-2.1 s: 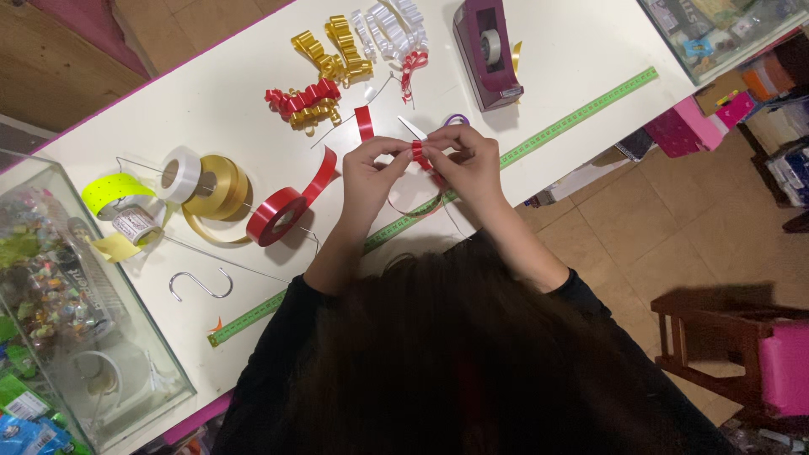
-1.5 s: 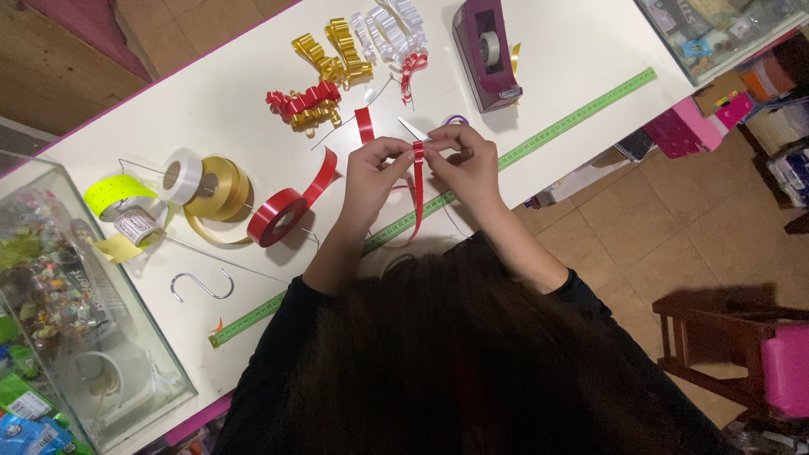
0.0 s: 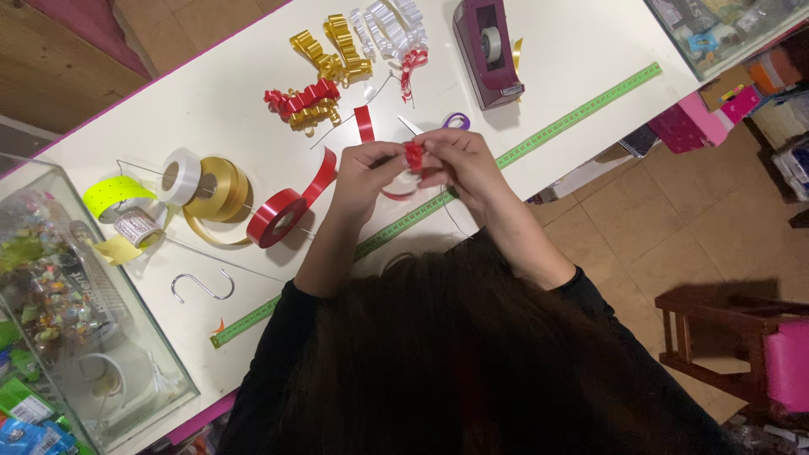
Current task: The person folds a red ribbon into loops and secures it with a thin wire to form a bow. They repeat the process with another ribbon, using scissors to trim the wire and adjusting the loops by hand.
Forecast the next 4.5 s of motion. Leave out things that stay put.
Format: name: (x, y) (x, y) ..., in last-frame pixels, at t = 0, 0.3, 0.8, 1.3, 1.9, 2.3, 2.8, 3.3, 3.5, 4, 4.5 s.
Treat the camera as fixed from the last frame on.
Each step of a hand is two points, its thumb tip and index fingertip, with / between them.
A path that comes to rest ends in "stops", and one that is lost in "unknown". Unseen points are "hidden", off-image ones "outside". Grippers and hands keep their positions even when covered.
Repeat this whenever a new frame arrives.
red ribbon strip folded into loops: (413, 155) (420, 156) (417, 153) (416, 152) (415, 153) (416, 153) (413, 146) (430, 164) (427, 163) (411, 147) (411, 150)
left hand: (415, 157)/(414, 151) (419, 161)/(418, 154) (414, 157)/(414, 148) (413, 156)/(408, 146) (411, 153)/(404, 144) (415, 153)/(416, 145) (412, 155)/(416, 145) (429, 174)/(433, 164) (425, 170)/(427, 160) (408, 150)/(402, 137) (409, 152)/(402, 144)
right hand: (428, 145)/(415, 142) (423, 149)/(439, 121) (426, 151)/(445, 126) (424, 153)/(445, 121) (420, 156)/(440, 123) (421, 156)/(442, 126) (424, 143)/(434, 121) (436, 138)/(440, 131) (430, 141)/(441, 124) (419, 156)/(421, 131) (417, 158)/(414, 128)

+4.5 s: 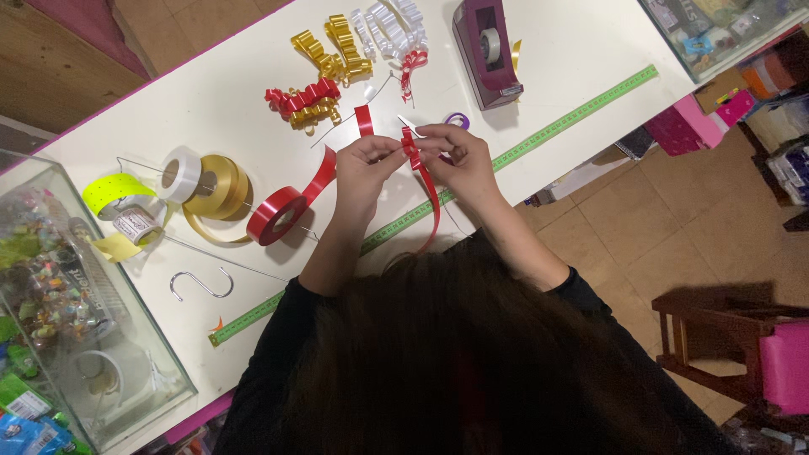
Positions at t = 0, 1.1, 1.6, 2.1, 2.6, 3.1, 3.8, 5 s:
right hand: (418, 159)/(415, 128) (419, 150)/(424, 135) (421, 149)/(427, 136) (425, 149)/(437, 131) (425, 151)/(436, 138) (425, 149)/(441, 139) (422, 152)/(440, 141) (418, 165)/(428, 140)

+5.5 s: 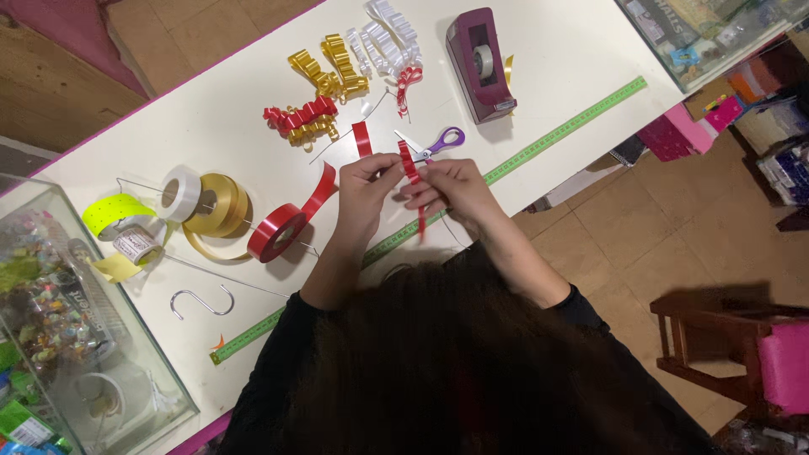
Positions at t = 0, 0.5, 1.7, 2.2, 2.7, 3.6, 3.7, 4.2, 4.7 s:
red ribbon strip folded into loops: (408, 164) (424, 169) (416, 171) (417, 168) (417, 171) (410, 165) stops
left hand: (407, 166)/(407, 160) (423, 180)/(423, 173) (418, 171)/(415, 159) (417, 172)/(415, 160) (420, 179)/(421, 169) (413, 170)/(406, 161) (411, 172)/(404, 162) (413, 174)/(406, 163) (415, 173)/(411, 160)
right hand: (418, 173)/(407, 176) (428, 170)/(437, 143) (425, 172)/(434, 158) (423, 172)/(436, 159) (423, 149)/(429, 125) (415, 168)/(415, 152) (418, 171)/(417, 153) (419, 178)/(421, 158) (422, 172)/(433, 157)

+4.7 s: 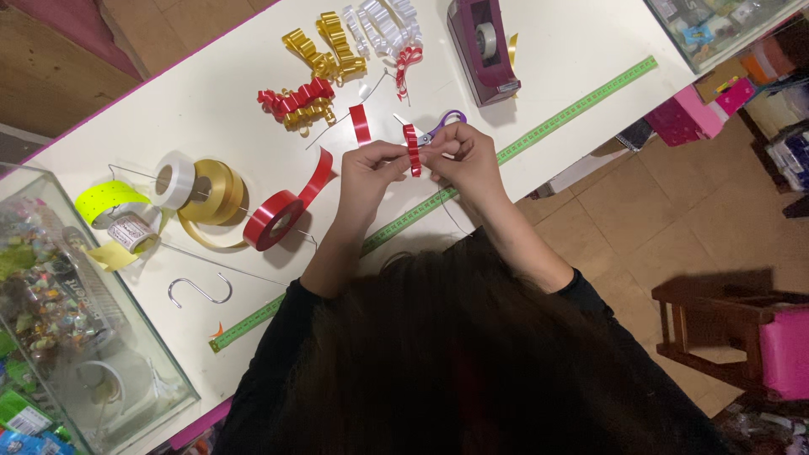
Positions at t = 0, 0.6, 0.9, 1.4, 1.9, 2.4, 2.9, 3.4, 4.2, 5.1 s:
red ribbon strip folded into loops: (412, 150) (414, 151) (412, 151) (407, 153) (410, 154) (412, 150) (415, 155) (406, 150) (405, 149) (483, 91)
left hand: (415, 160)/(410, 147) (411, 156)/(411, 146) (410, 154)/(410, 144) (403, 153)/(407, 143) (406, 157)/(413, 145) (407, 155)/(409, 142) (416, 157)/(414, 147) (407, 153)/(406, 143) (404, 151)/(402, 142) (482, 88)/(480, 82)
right hand: (422, 159)/(433, 144) (420, 153)/(437, 141) (420, 151)/(436, 144) (410, 153)/(430, 142) (414, 158)/(433, 142) (417, 154)/(433, 136) (424, 156)/(437, 141) (418, 154)/(427, 141) (412, 163)/(423, 138) (500, 82)/(500, 87)

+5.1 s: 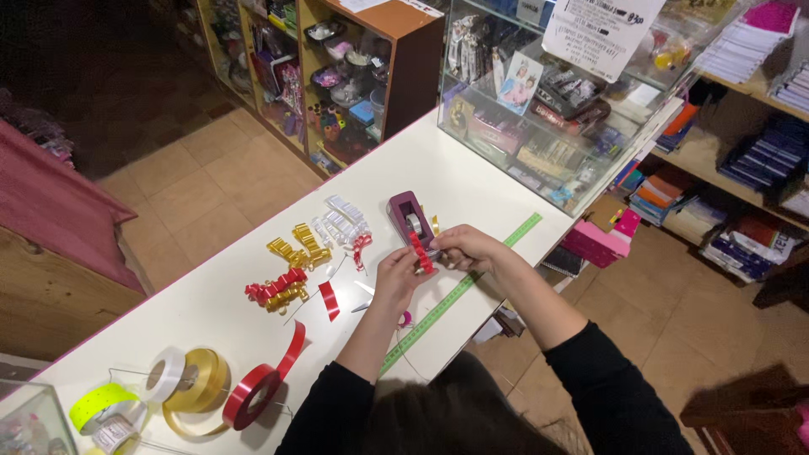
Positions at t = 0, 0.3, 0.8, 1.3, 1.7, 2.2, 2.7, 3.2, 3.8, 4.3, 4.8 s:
red ribbon strip folded into loops: (421, 253) (414, 244) (416, 242) (414, 241) (417, 241) (418, 240) (424, 247) (406, 241) (429, 251) (438, 257) (439, 259)
piece of clear tape: hidden hidden hidden hidden hidden hidden hidden (438, 249) (454, 259) (446, 259) (444, 259)
left hand: (419, 251)/(418, 247) (414, 239)/(413, 238) (415, 237)/(413, 237) (412, 240)/(411, 238) (414, 241)/(414, 238) (417, 240)/(417, 235) (420, 246)/(419, 241) (407, 238)/(407, 234) (427, 254)/(429, 248) (438, 260)/(438, 255) (440, 261)/(440, 256)
right hand: (431, 245)/(432, 249) (434, 244)/(433, 248) (444, 253)/(447, 258) (439, 258)/(447, 264) (441, 259)/(448, 265) (445, 257)/(448, 262) (444, 263)/(450, 270) (445, 257)/(442, 255) (458, 260)/(468, 259) (446, 260)/(457, 258) (444, 259)/(458, 257)

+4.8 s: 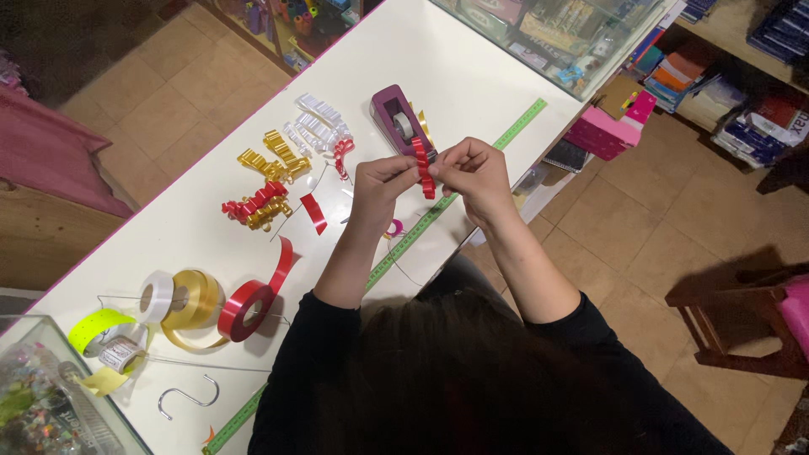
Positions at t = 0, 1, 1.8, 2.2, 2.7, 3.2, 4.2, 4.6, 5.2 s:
left hand: (425, 170)/(425, 165) (424, 169)/(426, 163) (420, 166)/(422, 158) (417, 164)/(419, 157) (425, 169)/(428, 159) (418, 166)/(420, 158) (419, 165)/(422, 157) (420, 170)/(425, 165) (407, 162)/(417, 153)
right hand: (429, 168)/(446, 165) (436, 167)/(446, 164) (431, 161)/(451, 149) (435, 161)/(458, 153) (436, 157)/(459, 134) (452, 152)/(475, 144) (431, 167)/(452, 162) (433, 175)/(447, 155) (441, 168)/(464, 159)

